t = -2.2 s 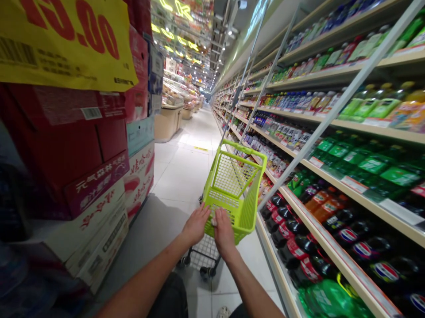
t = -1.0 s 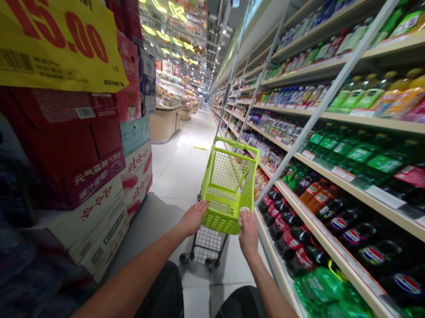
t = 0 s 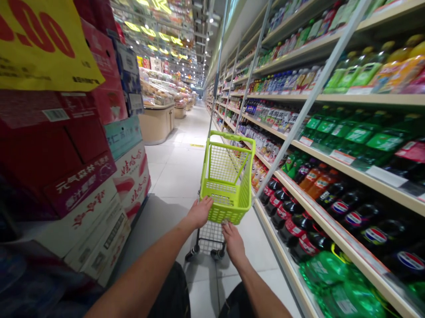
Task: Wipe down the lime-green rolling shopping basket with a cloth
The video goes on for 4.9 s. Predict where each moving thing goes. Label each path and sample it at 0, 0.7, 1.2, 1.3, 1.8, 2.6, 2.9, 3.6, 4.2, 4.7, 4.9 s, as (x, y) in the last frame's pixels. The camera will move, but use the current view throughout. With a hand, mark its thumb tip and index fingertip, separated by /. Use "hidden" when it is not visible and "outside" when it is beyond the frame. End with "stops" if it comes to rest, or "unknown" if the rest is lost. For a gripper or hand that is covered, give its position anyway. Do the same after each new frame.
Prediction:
small whitish cloth: (225, 223) (240, 219) (235, 225) (240, 215) (243, 206) (220, 204) (235, 205) (238, 206) (246, 208) (233, 210) (234, 211)
left hand: (205, 212)/(214, 202) (203, 215)/(214, 202) (205, 215)/(214, 204) (206, 215)/(215, 204) (201, 214)/(211, 204) (203, 216)/(213, 207) (205, 217)/(214, 208) (207, 216)/(216, 211) (206, 221)/(216, 215) (208, 217)/(210, 219) (209, 214)/(210, 218)
right hand: (226, 230)/(217, 226) (243, 230)/(236, 222) (239, 232)/(230, 226) (244, 229)/(237, 218) (245, 219)/(237, 207) (225, 218)/(216, 208) (237, 217)/(231, 206) (239, 216)/(233, 205) (247, 217)/(243, 206) (233, 224)/(229, 212) (238, 222)/(231, 211)

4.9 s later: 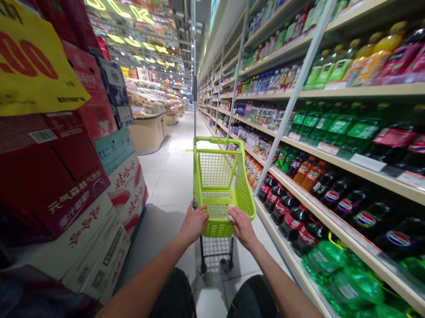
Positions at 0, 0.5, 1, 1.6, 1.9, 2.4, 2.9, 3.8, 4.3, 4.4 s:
lime-green rolling shopping basket: (222, 186) (220, 190) (213, 192) (209, 191) (209, 192) (207, 194) (210, 195) (205, 196) stops
small whitish cloth: (231, 212) (254, 208) (256, 219) (256, 221) (255, 217) (242, 219) (226, 226) (198, 224) (166, 197) (178, 216)
left hand: (207, 218)/(208, 222) (224, 223)/(232, 215) (214, 213)/(224, 199) (203, 209)/(210, 193) (207, 211)/(215, 195) (210, 215)/(220, 198) (195, 213)/(206, 196) (196, 219)/(205, 220) (156, 210)/(159, 207) (155, 211)/(157, 205)
right hand: (235, 222)/(228, 212) (260, 212)/(252, 206) (257, 232)/(252, 222) (257, 230)/(257, 217) (253, 230)/(247, 221) (244, 227)/(237, 220) (227, 230)/(220, 224) (194, 236)/(194, 216) (162, 214)/(159, 210) (168, 227)/(166, 224)

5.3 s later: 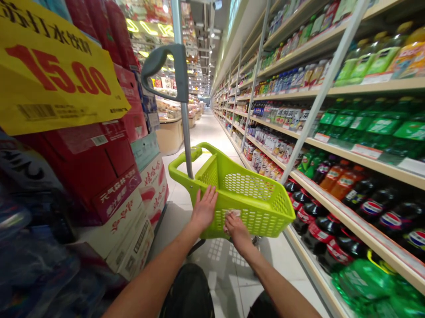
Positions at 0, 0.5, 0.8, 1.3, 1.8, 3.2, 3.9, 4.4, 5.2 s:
small whitish cloth: (232, 216) (246, 213) (261, 228) (273, 222) (295, 217) (203, 186) (189, 153) (193, 163) (200, 186)
left hand: (212, 206)/(218, 193) (218, 208)/(225, 195) (220, 210)/(228, 196) (222, 211)/(231, 197) (223, 211)/(231, 197) (188, 194)/(194, 179) (182, 196)/(191, 180) (182, 197)/(191, 179) (186, 197)/(192, 179)
right hand: (227, 222)/(222, 218) (243, 224)/(237, 216) (257, 233)/(251, 224) (272, 230)/(269, 220) (296, 224)/(290, 211) (207, 188)/(199, 179) (187, 166)/(181, 161) (194, 176)/(188, 171) (201, 190)/(195, 184)

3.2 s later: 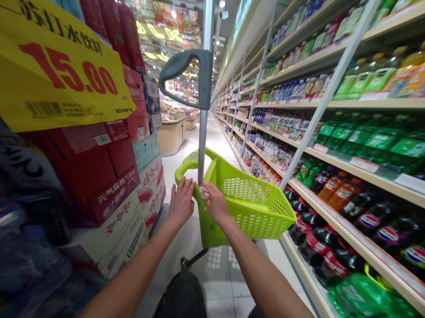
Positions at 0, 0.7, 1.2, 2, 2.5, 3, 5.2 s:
small whitish cloth: (204, 192) (193, 158) (197, 168) (201, 191) (208, 195) (237, 203) (248, 207)
left hand: (189, 199)/(195, 183) (182, 201)/(193, 184) (182, 201)/(193, 184) (186, 202)/(193, 184) (200, 202)/(206, 187) (218, 209)/(226, 198) unknown
right hand: (208, 194)/(201, 184) (191, 171)/(184, 165) (197, 181)/(190, 175) (203, 195)/(197, 189) (211, 198)/(207, 189) (238, 210)/(232, 200) (252, 211)/(247, 202)

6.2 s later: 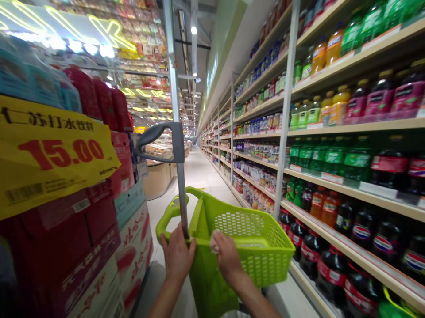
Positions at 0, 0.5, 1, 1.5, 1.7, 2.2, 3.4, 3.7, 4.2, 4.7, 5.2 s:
lime-green rolling shopping basket: (229, 246) (225, 243) (224, 241) (229, 240) (229, 242) (227, 242) (224, 239) stops
small whitish cloth: (215, 241) (244, 242) (267, 242) (245, 240) (250, 242) (227, 239) (281, 244) (289, 272) (282, 268) (255, 306) (254, 301)
left hand: (191, 236)/(183, 221) (192, 233)/(183, 221) (191, 230)/(184, 222) (190, 231)/(183, 222) (189, 232)/(184, 222) (186, 237)/(182, 223) (217, 261)/(222, 243) (223, 274)/(230, 255) (223, 288)/(231, 267) (242, 299)/(244, 277) (260, 297)/(258, 297)
right hand: (218, 244)/(212, 237) (248, 252)/(239, 242) (274, 254)/(263, 242) (250, 252)/(242, 240) (252, 249)/(244, 238) (228, 245)/(221, 235) (285, 255)/(276, 243) (295, 279)/(285, 261) (285, 283)/(275, 264) (259, 299)/(249, 296) (257, 287)/(253, 284)

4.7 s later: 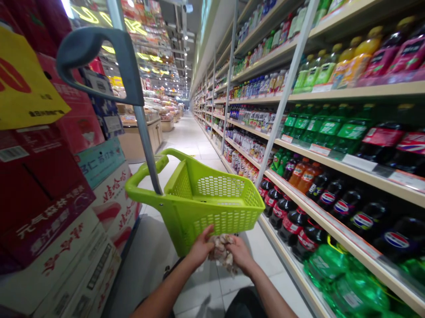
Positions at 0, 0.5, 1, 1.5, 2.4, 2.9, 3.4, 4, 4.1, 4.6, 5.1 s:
small whitish cloth: (223, 250) (222, 247) (253, 210) (242, 210) (235, 206) (225, 208) (217, 214) (209, 221) (209, 207) (195, 208) (180, 221)
left hand: (212, 246)/(217, 230) (228, 245)/(226, 245) (218, 239)/(218, 239) (211, 248)/(212, 245) (215, 243)/(216, 237) unknown
right hand: (227, 246)/(219, 243) (227, 238)/(223, 235) (253, 223)/(250, 209) (245, 225)/(240, 215) (239, 221)/(230, 213) (229, 223)/(220, 214) (219, 226)/(210, 217) (214, 233)/(202, 225) (214, 226)/(204, 217) (202, 224)/(191, 217) (183, 230)/(173, 226)

